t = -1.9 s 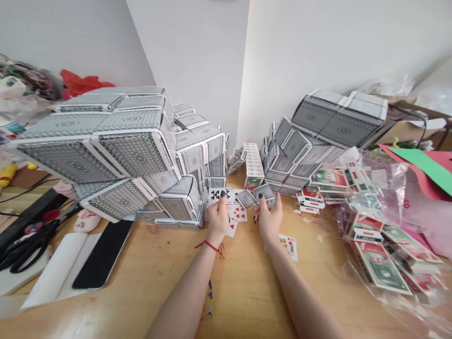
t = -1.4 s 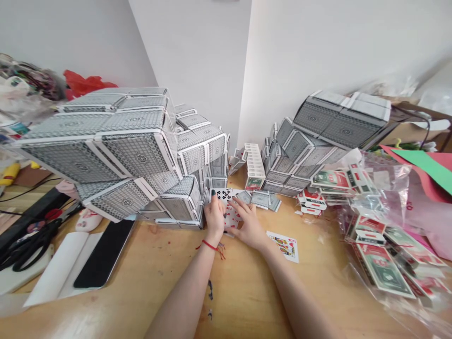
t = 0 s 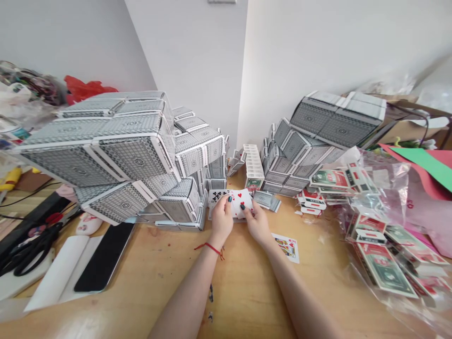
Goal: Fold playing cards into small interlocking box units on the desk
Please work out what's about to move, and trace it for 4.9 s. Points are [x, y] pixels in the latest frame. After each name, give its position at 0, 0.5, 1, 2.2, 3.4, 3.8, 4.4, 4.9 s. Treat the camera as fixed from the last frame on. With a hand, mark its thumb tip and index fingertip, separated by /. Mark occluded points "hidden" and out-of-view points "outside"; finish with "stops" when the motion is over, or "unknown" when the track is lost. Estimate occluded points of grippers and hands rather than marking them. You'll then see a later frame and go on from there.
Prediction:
left hand: [229, 202]/[232, 196] [234, 202]/[234, 199] [234, 200]/[234, 197] [232, 202]/[232, 198] [239, 207]/[242, 199] [237, 204]/[238, 201] [235, 203]/[235, 208] [236, 203]/[235, 214]
right hand: [244, 207]/[242, 206] [249, 203]/[250, 195] [242, 207]/[244, 204] stops

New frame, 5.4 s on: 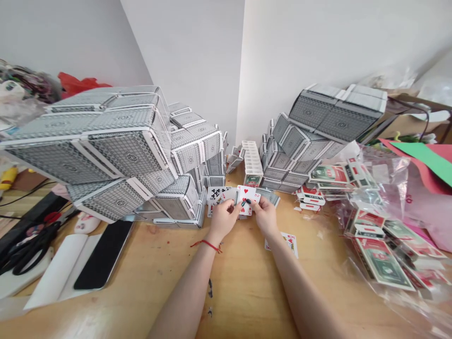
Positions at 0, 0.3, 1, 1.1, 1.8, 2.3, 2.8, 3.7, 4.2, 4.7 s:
pair of red heart playing cards: [245, 200] [245, 200] [242, 201] [241, 201] [245, 199] [249, 201] [242, 198] [242, 198] [239, 206] [230, 204]
left hand: [242, 205]/[236, 217] [241, 204]/[236, 218] [236, 202]/[230, 213] [235, 201]/[230, 213] [238, 205]/[237, 214] [244, 209]/[245, 213] [237, 203]/[237, 214] [235, 199]/[232, 212] [243, 205]/[244, 202] [237, 199]/[236, 196]
right hand: [249, 201]/[248, 200] [249, 201]/[248, 200] [246, 202]/[244, 200] [246, 202]/[244, 202] [249, 203]/[249, 214] [255, 200]/[252, 213] [245, 203]/[243, 198] [250, 202]/[251, 202] [244, 204]/[250, 208] [235, 210]/[234, 215]

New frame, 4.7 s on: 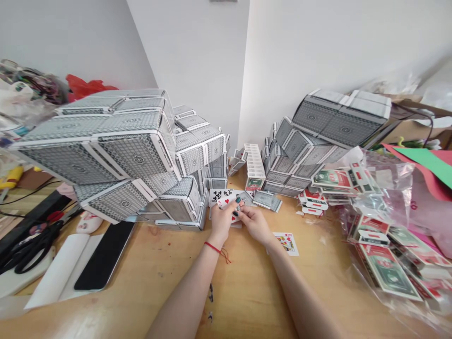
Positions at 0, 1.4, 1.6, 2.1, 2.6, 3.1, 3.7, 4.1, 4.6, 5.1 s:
pair of red heart playing cards: [232, 206] [238, 204] [238, 204] [238, 205] [239, 207] [240, 208] [240, 209] [240, 211] [241, 213] [241, 218]
left hand: [238, 202]/[238, 198] [232, 203]/[231, 195] [232, 203]/[231, 195] [233, 202]/[231, 196] [235, 203]/[233, 198] [234, 204]/[233, 198] [234, 204]/[233, 198] [233, 205]/[236, 199] [233, 206]/[237, 202] [233, 207]/[236, 208]
right hand: [237, 213]/[236, 218] [244, 206]/[246, 195] [245, 205]/[246, 194] [245, 207]/[248, 197] [248, 203]/[248, 198] [247, 206]/[248, 200] [247, 205]/[249, 202] [248, 206]/[248, 202] [248, 207]/[246, 203] [249, 204]/[246, 209]

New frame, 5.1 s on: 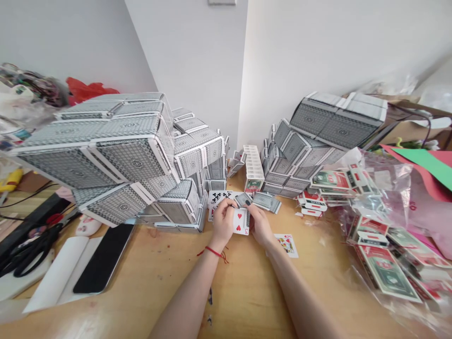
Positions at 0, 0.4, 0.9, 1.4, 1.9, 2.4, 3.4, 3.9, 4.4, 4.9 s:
pair of red heart playing cards: [240, 219] [237, 216] [236, 216] [236, 218] [238, 206] [239, 202] [239, 207] [238, 209] [237, 211] [237, 213]
left hand: [232, 209]/[236, 209] [228, 205]/[234, 202] [240, 206]/[239, 204] [237, 204]/[235, 207] [232, 200]/[232, 199] [236, 205]/[237, 202] [230, 203]/[233, 197] [230, 207]/[233, 207] stops
right hand: [248, 206]/[245, 210] [244, 206]/[242, 212] [243, 208]/[240, 209] [241, 211]/[242, 215] [248, 203]/[247, 205] [250, 204]/[249, 199] [244, 206]/[246, 203] [243, 207]/[242, 205] stops

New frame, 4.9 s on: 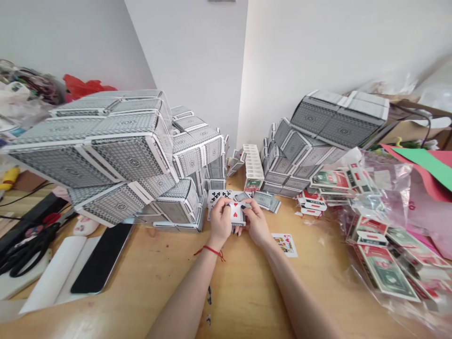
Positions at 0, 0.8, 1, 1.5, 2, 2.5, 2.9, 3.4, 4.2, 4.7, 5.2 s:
right hand: [243, 208]/[242, 205] [241, 207]/[237, 210] [240, 210]/[235, 214] [241, 208]/[235, 206] [240, 212]/[235, 212] [240, 209]/[240, 220] [238, 213]/[234, 219] [241, 209]/[234, 208] [250, 207]/[247, 210] [248, 205]/[247, 204] [240, 210]/[237, 210]

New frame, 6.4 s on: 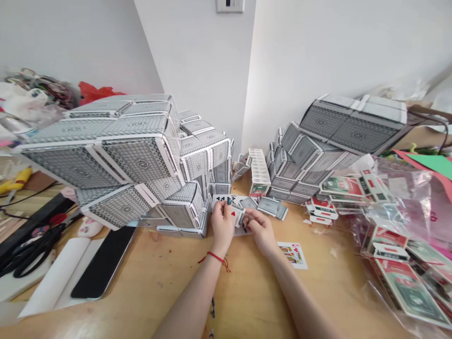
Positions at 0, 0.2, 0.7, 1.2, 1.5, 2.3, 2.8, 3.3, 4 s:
pair of red heart playing cards: [236, 216] [241, 215] [246, 213] [243, 210] [242, 217] [249, 219] [249, 217] [254, 214] [252, 210]
left hand: [228, 204]/[230, 206] [235, 206]/[237, 204] [234, 214]/[243, 208] [243, 212]/[246, 204] [239, 209]/[241, 207] [245, 215]/[248, 213] [243, 216]/[251, 210] [246, 217]/[253, 211] [246, 213]/[249, 206]
right hand: [246, 221]/[240, 212] [246, 214]/[244, 211] [256, 212]/[254, 207] [249, 216]/[247, 207] [248, 214]/[247, 214] [257, 216]/[249, 213] [256, 213]/[253, 210] [265, 221]/[256, 209] [262, 207]/[260, 206]

